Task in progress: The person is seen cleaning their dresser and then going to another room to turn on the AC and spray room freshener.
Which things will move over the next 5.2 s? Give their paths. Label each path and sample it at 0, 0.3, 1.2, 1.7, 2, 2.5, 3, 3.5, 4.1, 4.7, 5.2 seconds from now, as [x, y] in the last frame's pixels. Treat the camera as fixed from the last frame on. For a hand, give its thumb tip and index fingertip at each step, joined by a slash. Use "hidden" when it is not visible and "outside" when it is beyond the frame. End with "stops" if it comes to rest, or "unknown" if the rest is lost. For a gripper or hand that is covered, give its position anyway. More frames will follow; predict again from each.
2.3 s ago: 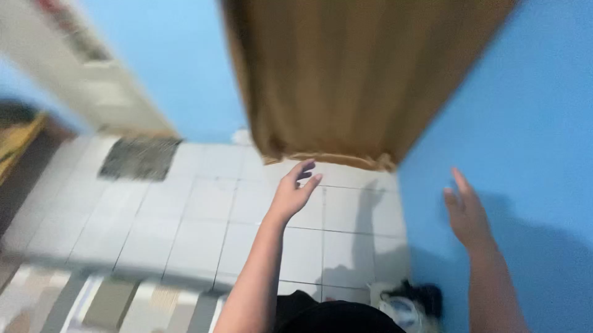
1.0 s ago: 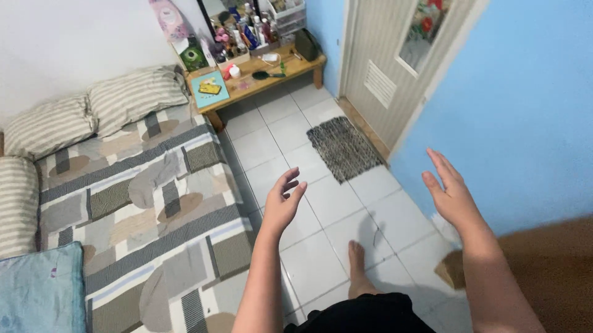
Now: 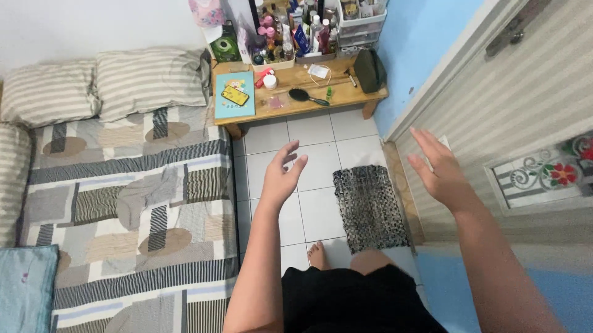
white round jar: [270, 81] [270, 81] [270, 81] [270, 81] [270, 81] [273, 81] [256, 52] [253, 45] [255, 43] [257, 47] [252, 36]
clear bottle with orange cap: hidden hidden hidden [264, 45] [264, 45] [263, 50] [261, 52] [261, 41] [278, 37] [282, 36] [288, 36]
left hand: [306, 158]/[296, 142] [308, 113]/[298, 102] [273, 54]/[267, 53] [275, 70]/[271, 70] [274, 78]/[267, 71] [278, 86]/[271, 77] [264, 60]/[251, 50] [262, 54]/[247, 46] [265, 57]/[255, 46] [265, 62]/[257, 55] [283, 61]/[284, 53]
right hand: [411, 156]/[413, 129] [397, 104]/[396, 84] [304, 37]/[302, 27] [278, 62]/[278, 59] [277, 49]/[279, 46] [272, 56]/[272, 47] [272, 61]/[268, 50] [270, 48]/[269, 39] [288, 46]/[288, 37] [290, 44]/[292, 37] [294, 45]/[297, 37]

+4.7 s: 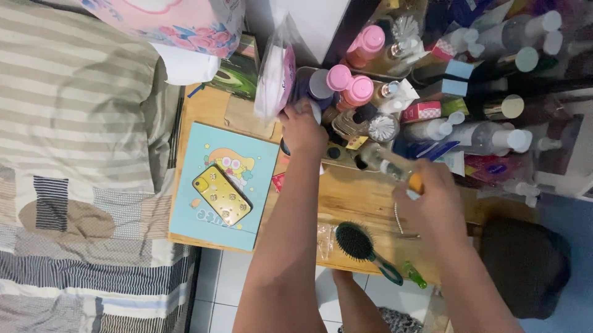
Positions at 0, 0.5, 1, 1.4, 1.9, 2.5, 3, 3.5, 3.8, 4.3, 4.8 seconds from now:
clear bottle with orange cap: [392, 166] [407, 177] [384, 150] [353, 136] [346, 131] [344, 140] stops
red tube with white cap: [280, 180] [280, 180] [280, 180] [280, 180] [280, 180] [280, 180] [280, 180] [280, 180] [280, 180] [277, 176] [357, 175]
left hand: [315, 129]/[303, 100] [354, 164]/[367, 143] [337, 149]/[336, 127] [332, 153]/[337, 130] [331, 153]/[334, 135] [342, 154]/[337, 125] [346, 151]/[339, 124] [355, 150]/[348, 112] [342, 168]/[329, 136] [317, 167]/[315, 140] [352, 175]/[359, 151]
right hand: [399, 184]/[416, 162] [409, 193]/[428, 172] [385, 165]/[401, 145] [352, 146]/[365, 126] [342, 146]/[349, 122] [344, 148]/[349, 132] [349, 124]/[358, 117] [369, 142]/[372, 123] [355, 169]/[355, 160] [301, 177]/[299, 174] [343, 193]/[353, 184]

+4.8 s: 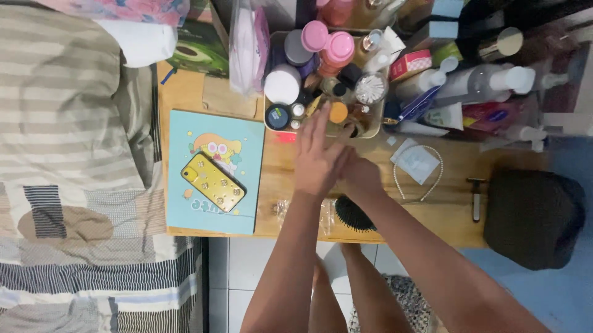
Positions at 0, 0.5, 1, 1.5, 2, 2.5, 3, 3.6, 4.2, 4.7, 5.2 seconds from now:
red tube with white cap: [350, 148] [516, 121] [417, 86] hidden hidden hidden hidden hidden hidden hidden hidden
dark green hairbrush: [355, 215] [355, 215] [355, 215] [355, 215] [352, 215] [568, 183] [507, 121] [493, 126] stops
white flat sachet: [415, 160] [415, 160] [415, 160] [415, 160] [415, 160] [415, 160] [415, 160] [415, 160] [403, 159] [393, 161] [460, 176]
pearl headband: [418, 171] [418, 171] [418, 171] [418, 171] [418, 171] [418, 171] [418, 171] [418, 171] [409, 180] [396, 185] [374, 176]
left hand: [345, 148]/[349, 122] [364, 149]/[366, 117] [402, 126]/[397, 111] [396, 130]/[398, 101] [384, 151]/[381, 120] [402, 162]/[399, 131] [423, 121]/[428, 112] [421, 137]/[420, 101] [394, 184]/[390, 170] [393, 189]/[392, 169] [407, 193]/[399, 171]
right hand: [342, 169]/[351, 159] [489, 126]/[521, 120] [424, 68]/[430, 74] [456, 89]/[450, 92] [354, 229]/[343, 196] [495, 166]/[566, 149] [472, 118]/[528, 97] [492, 125]/[544, 93] [408, 171]/[433, 154] [404, 172]/[414, 171] [458, 192]/[459, 190]

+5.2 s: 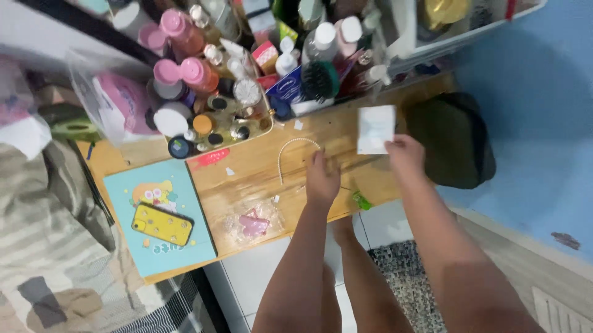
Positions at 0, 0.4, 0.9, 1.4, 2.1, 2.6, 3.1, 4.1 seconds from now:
dark green hairbrush: [319, 81] [319, 81] [319, 81] [319, 81] [319, 81] [319, 81] [319, 81] [344, 149]
white flat sachet: [376, 130] [422, 86] [416, 71] [418, 80] stops
pearl headband: [300, 161] [299, 159] [295, 146] [302, 148] [289, 148] [255, 79] [262, 80] [250, 84]
left hand: [336, 164]/[322, 147] [347, 170]/[339, 155] [351, 178]/[319, 155] [316, 183]/[289, 163] [314, 176]/[279, 149] [300, 141]/[264, 112] [298, 143]/[266, 120] [305, 152]/[279, 129]
right hand: [384, 144]/[386, 142] [415, 100]/[419, 92] [401, 93]/[412, 70] [326, 152]/[331, 146] [314, 144]/[311, 134] [273, 76]/[273, 79] [275, 94]/[278, 63] [346, 160]/[356, 152]

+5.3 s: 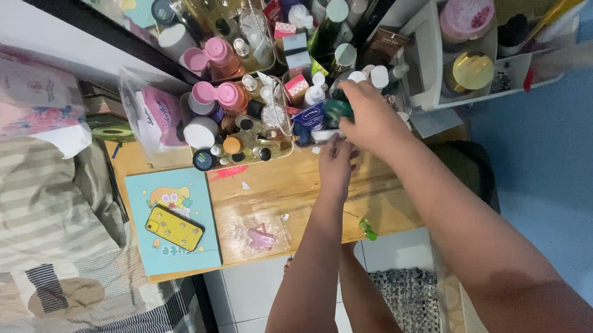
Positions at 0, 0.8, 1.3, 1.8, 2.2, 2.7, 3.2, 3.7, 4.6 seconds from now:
dark green hairbrush: [337, 111] [323, 98] stops
razor with white handle: [411, 178] [411, 178] [396, 159] [361, 130] [368, 128] stops
small green bottle: [367, 229] [367, 229] [367, 229] [367, 229] [367, 229] [367, 229] [420, 175] [502, 47] [457, 47]
left hand: [350, 140]/[341, 133] [340, 134]/[320, 119] [345, 149]/[339, 138] [346, 155]/[341, 145] [343, 158]/[339, 149] [341, 170]/[338, 160] [371, 171]/[369, 158] [437, 112]/[432, 93] [304, 188]/[297, 175]
right hand: [343, 122]/[343, 85] [431, 158]/[431, 153] [388, 161]/[395, 155] [364, 133]/[372, 129] [367, 135]/[370, 126] [352, 200]/[377, 184] [408, 172]/[419, 164] [483, 60]/[506, 41] [345, 166]/[342, 152]

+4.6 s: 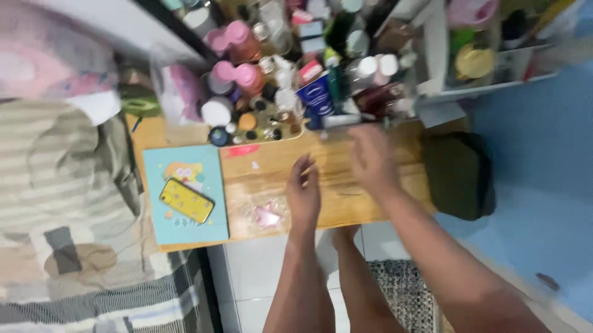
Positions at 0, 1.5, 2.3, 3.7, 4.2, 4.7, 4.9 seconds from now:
bright pink plastic applicator: [241, 150] [303, 177] [284, 209] [271, 120] [277, 118] [269, 122] [269, 122]
clear plastic bag with pink item: [266, 216] [268, 209] [260, 202] [267, 109] [276, 104] [267, 110] [267, 110]
left hand: [314, 168]/[308, 156] [293, 209]/[284, 206] [280, 208]/[276, 210] [260, 178]/[257, 171] [260, 189]/[259, 184] [200, 256]/[201, 246] [115, 296]/[118, 281]
right hand: [353, 147]/[352, 133] [306, 186]/[311, 181] [294, 213]/[288, 204] [288, 120]/[281, 110] [289, 123]/[285, 103] [294, 160]/[307, 109] [271, 185]/[283, 113]

